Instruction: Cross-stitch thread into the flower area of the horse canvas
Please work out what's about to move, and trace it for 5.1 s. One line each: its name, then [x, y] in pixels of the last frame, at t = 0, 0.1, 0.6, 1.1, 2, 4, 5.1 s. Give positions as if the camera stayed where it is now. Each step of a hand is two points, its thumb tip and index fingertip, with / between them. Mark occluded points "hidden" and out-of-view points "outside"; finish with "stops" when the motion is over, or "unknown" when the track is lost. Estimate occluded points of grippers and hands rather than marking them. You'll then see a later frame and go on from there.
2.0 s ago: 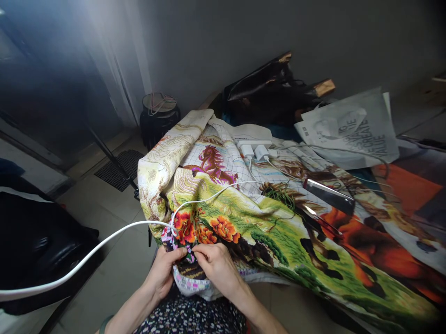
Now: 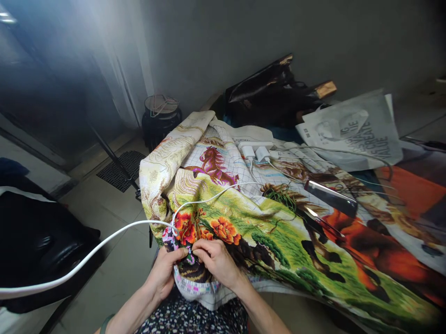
sewing needle with thread: [191, 250] [191, 250] [189, 255] [264, 249] [192, 251] hidden [192, 251]
right hand: [196, 249]/[192, 255] [198, 249]/[191, 252] [203, 255]/[198, 261] [262, 233]/[259, 242] [198, 254]/[189, 256] unknown

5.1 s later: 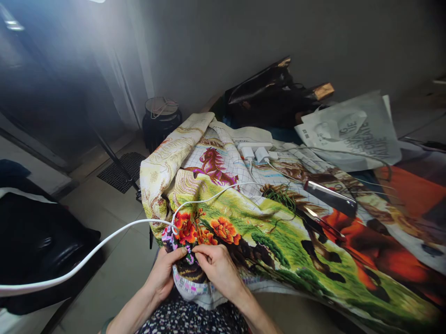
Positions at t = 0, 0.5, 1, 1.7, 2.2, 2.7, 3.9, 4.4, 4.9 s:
sewing needle with thread: [192, 250] [191, 249] [190, 249] [191, 250] [188, 247] [292, 221] [192, 249] [190, 248] [187, 247]
left hand: [188, 249]/[189, 242] [189, 248]/[189, 242] [188, 249]/[189, 240] [190, 250]/[190, 241] [194, 254]/[192, 238] [187, 247]/[189, 232] [189, 247]/[190, 238] stops
right hand: [197, 253]/[187, 252] [196, 251]/[187, 252] [195, 249]/[189, 251] [198, 249]/[190, 252] [191, 243]/[187, 249] [328, 224]/[334, 246] [197, 250]/[189, 252] [195, 248]/[191, 249] [194, 245]/[188, 249]

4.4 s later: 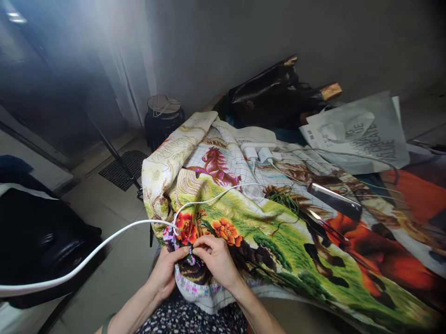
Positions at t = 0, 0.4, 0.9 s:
sewing needle with thread: [192, 249] [189, 247] [285, 236]
left hand: [191, 248]/[191, 238] [193, 250]/[192, 238] [189, 245]/[189, 229]
right hand: [196, 248]/[192, 250] [196, 245]/[189, 250] [328, 233]/[318, 240]

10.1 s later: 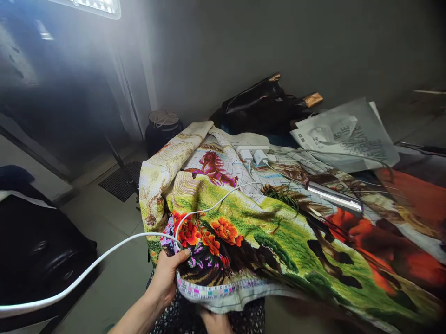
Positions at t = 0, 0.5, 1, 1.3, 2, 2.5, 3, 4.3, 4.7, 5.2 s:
sewing needle with thread: hidden [185, 251] [256, 243] [192, 255] stops
right hand: [195, 305]/[196, 292] [187, 248]/[183, 254] [290, 255]/[285, 255] [196, 259]/[190, 257] [197, 257]/[188, 260] [197, 252]/[188, 252] [196, 251]/[187, 254] [197, 255]/[189, 259] [197, 252]/[188, 255] [195, 253]/[188, 256]

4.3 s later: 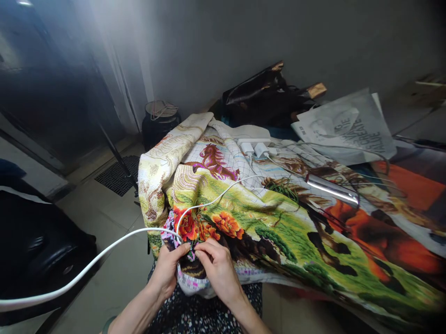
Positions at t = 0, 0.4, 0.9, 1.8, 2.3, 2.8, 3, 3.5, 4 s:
sewing needle with thread: [194, 249] [193, 247] [193, 246] [194, 247] [193, 247] [194, 248] [194, 248] [188, 248] [277, 258]
left hand: [191, 243]/[192, 238] [191, 243]/[192, 235] [192, 244]/[193, 236] [192, 244]/[192, 233] [192, 244]/[192, 232] [192, 246]/[191, 231] [192, 248]/[190, 230] [195, 252]/[194, 237] [193, 247]/[193, 233]
right hand: [199, 249]/[192, 253] [199, 246]/[190, 249] [197, 247]/[190, 250] [201, 247]/[192, 251] [197, 247]/[191, 250] [197, 246]/[194, 252] [199, 247]/[192, 251] [198, 249]/[188, 254] [274, 253]/[258, 256]

